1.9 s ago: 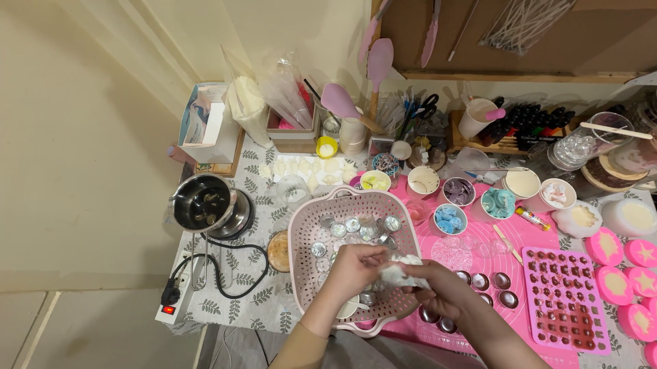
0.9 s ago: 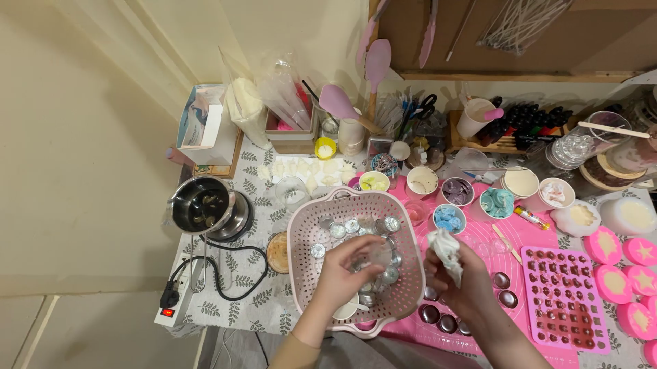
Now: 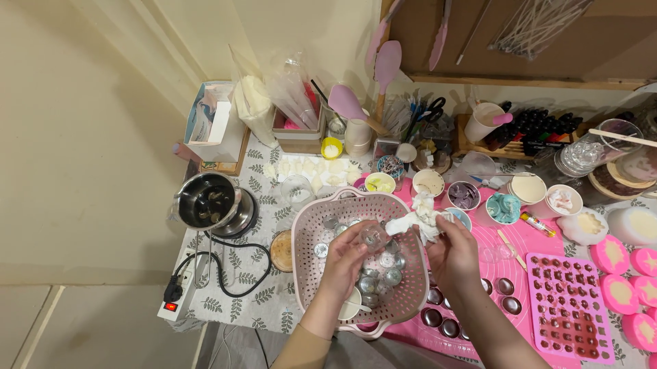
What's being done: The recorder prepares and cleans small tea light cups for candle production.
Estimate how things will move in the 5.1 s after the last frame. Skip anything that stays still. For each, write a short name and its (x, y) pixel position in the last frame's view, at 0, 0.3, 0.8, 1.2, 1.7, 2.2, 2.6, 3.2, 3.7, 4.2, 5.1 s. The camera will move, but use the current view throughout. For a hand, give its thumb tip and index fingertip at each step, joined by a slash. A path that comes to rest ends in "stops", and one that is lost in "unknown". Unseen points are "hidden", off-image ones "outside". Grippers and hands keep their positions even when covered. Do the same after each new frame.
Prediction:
crumpled white tissue: (419, 218) (401, 225) (393, 233) (396, 234) (434, 261) (406, 287) (429, 267) (413, 265) (414, 265) (452, 293) hidden
clear plastic tea light cup: (373, 238) (376, 238) (378, 241) (381, 245) (381, 248) (380, 245) (382, 250) (385, 256) (385, 258) (413, 258) (514, 272)
left hand: (366, 246)/(373, 222) (372, 247)/(377, 222) (380, 255)/(379, 230) (375, 252)/(378, 233) (373, 256)/(384, 233) (378, 259)/(386, 232) (368, 254)/(384, 234) (377, 265)/(391, 244) (377, 266)/(391, 248) (404, 271)/(412, 243) (398, 262)/(400, 237)
right hand: (443, 218)/(435, 214) (418, 230)/(411, 220) (395, 246)/(391, 235) (400, 242)/(404, 224) (439, 254)/(422, 246) (412, 273)/(386, 249) (423, 254)/(416, 244) (400, 276)/(400, 259) (402, 276)/(405, 256) (437, 266)/(435, 266) (513, 273)/(528, 275)

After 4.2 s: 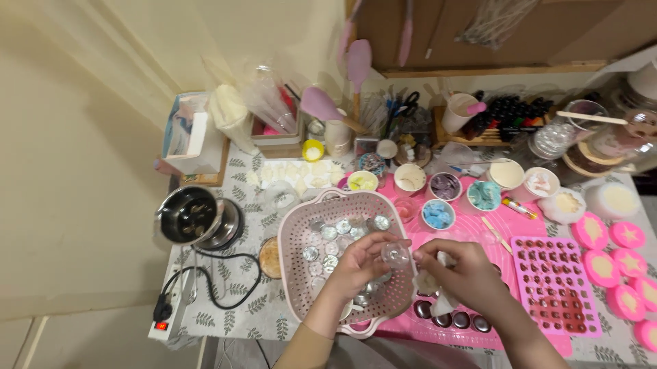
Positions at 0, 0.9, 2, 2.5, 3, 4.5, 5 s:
crumpled white tissue: (437, 285) hidden (466, 280) (428, 266) (415, 261) (339, 261) (346, 260)
clear plastic tea light cup: (395, 254) (501, 256) hidden (478, 254) stops
left hand: (389, 268)/(395, 239) (384, 259)/(384, 234) (339, 250)/(338, 242) (380, 268)/(367, 259) (365, 257)/(365, 245) (341, 242)/(355, 259) (345, 247)/(349, 267)
right hand: (421, 260)/(419, 259) (498, 257)/(512, 258) (480, 236)/(466, 258) (441, 233)/(426, 255) (418, 255)/(425, 237) (351, 285)/(337, 263) (353, 268)/(350, 256)

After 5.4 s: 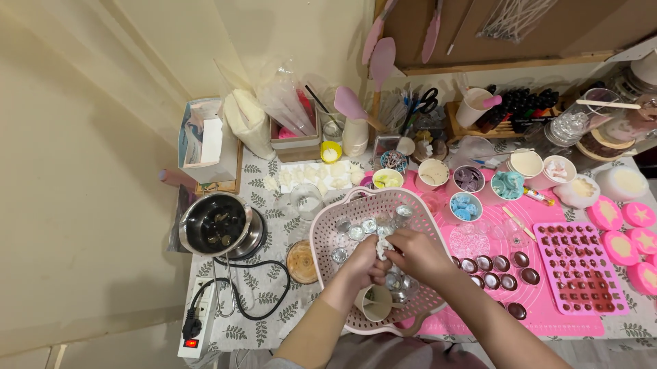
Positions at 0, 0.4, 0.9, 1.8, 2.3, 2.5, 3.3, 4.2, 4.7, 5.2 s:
crumpled white tissue: (383, 245) (389, 231) (377, 237) (381, 237) (372, 231) (373, 234) (374, 238) (389, 241) (397, 235) (394, 245)
left hand: (377, 237)/(384, 255) (375, 219)/(380, 223) (378, 225)/(377, 242) (377, 222)/(381, 239) (365, 215)/(374, 231) (371, 222)/(376, 239) (366, 222)/(375, 235) (384, 224)/(385, 246) (389, 218)/(393, 220) (389, 231)/(393, 248)
right hand: (387, 253)/(389, 244) (387, 231)/(391, 244) (384, 248)/(382, 240) (388, 242)/(385, 232) (373, 241)/(373, 225) (380, 244)/(377, 232) (384, 248)/(382, 240) (395, 249)/(396, 240) (397, 240)/(401, 247) (399, 254)/(398, 246)

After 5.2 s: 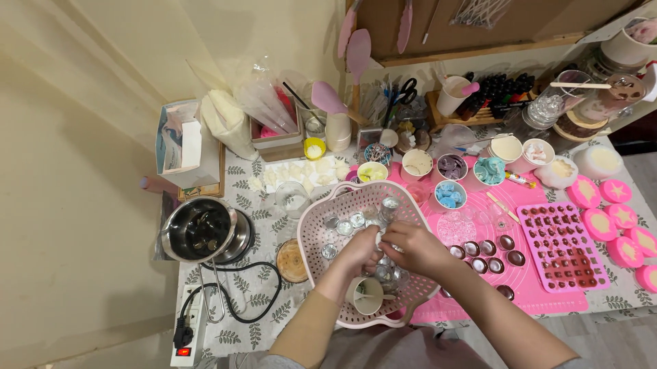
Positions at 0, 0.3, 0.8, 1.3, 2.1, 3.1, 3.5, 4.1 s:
crumpled white tissue: (380, 240) (381, 236) (387, 232) (400, 231) (494, 244) (548, 242) (543, 247) (541, 246)
clear plastic tea light cup: hidden hidden (367, 233) (376, 233) (470, 222) (471, 219) (480, 222) (480, 222)
left hand: (375, 227)/(380, 244) (370, 221)/(371, 222) (357, 216)/(371, 224) (355, 213)/(385, 228) (467, 217)/(465, 216) (474, 224)/(461, 214) (489, 222)/(478, 216) (495, 224)/(484, 219)
right hand: (385, 249)/(383, 241) (383, 235)/(379, 242) (397, 235)/(388, 238) (412, 235)/(407, 238) (511, 248)/(502, 250) (565, 245)/(559, 238) (560, 250)/(557, 245) (556, 249)/(546, 231)

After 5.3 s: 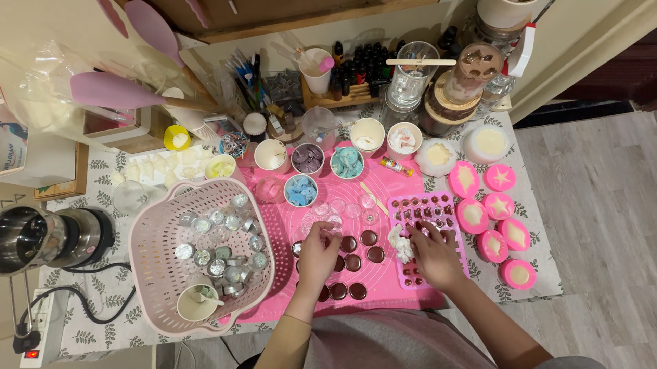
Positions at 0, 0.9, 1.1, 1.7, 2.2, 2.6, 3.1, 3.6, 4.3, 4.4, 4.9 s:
crumpled white tissue: (400, 243) (387, 237) (331, 242) (267, 242) (259, 237) (245, 240) (241, 227) (213, 247) (249, 246) (243, 243) (250, 247)
clear plastic tea light cup: hidden hidden hidden hidden hidden (208, 245) (223, 237) (218, 247) (205, 252) (198, 251) (210, 252)
left hand: (339, 234)/(331, 228) (339, 234)/(334, 224) (324, 246)/(314, 226) (209, 246)/(211, 242) (223, 252)/(219, 247) (206, 253)/(205, 239) (228, 253)/(220, 226) (226, 261)/(228, 233) (214, 269)/(210, 240) (210, 267)/(205, 237) (216, 267)/(211, 238)
right hand: (414, 246)/(411, 231) (401, 242)/(399, 234) (349, 242)/(350, 238) (269, 250)/(268, 247) (260, 247)/(260, 246) (244, 254)/(251, 231) (244, 233)/(240, 223) (220, 257)/(218, 242) (246, 240)/(241, 246) (240, 239)/(237, 242) (244, 244)/(243, 254)

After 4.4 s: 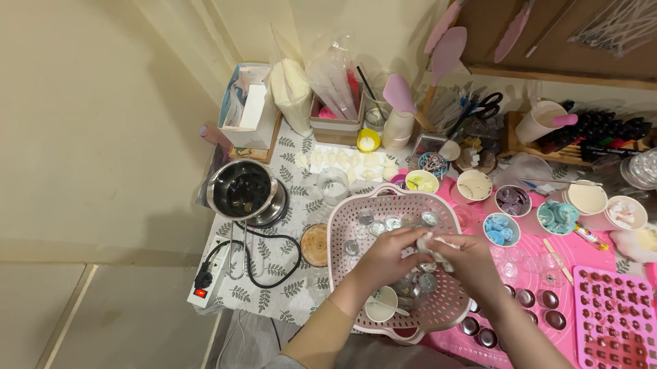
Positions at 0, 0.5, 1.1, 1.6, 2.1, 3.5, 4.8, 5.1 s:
crumpled white tissue: (433, 249) (446, 256) (452, 252) (438, 245) (448, 244) (440, 246) (464, 230) (461, 230)
clear plastic tea light cup: (421, 245) (435, 250) (439, 248) (425, 238) (440, 243) (429, 239) (422, 221) (433, 230)
left hand: (432, 264)/(433, 234) (436, 266)/(442, 238) (439, 260)/(449, 236) (427, 248)/(433, 231) (441, 254)/(448, 228) (428, 239)/(435, 228) (417, 224)/(432, 210) (426, 234)/(434, 214)
right hand: (433, 244)/(425, 246) (442, 251)/(434, 260) (458, 246)/(447, 247) (439, 257)/(432, 237) (452, 240)/(445, 245) (437, 258)/(435, 235) (472, 234)/(462, 233) (451, 235)/(451, 232)

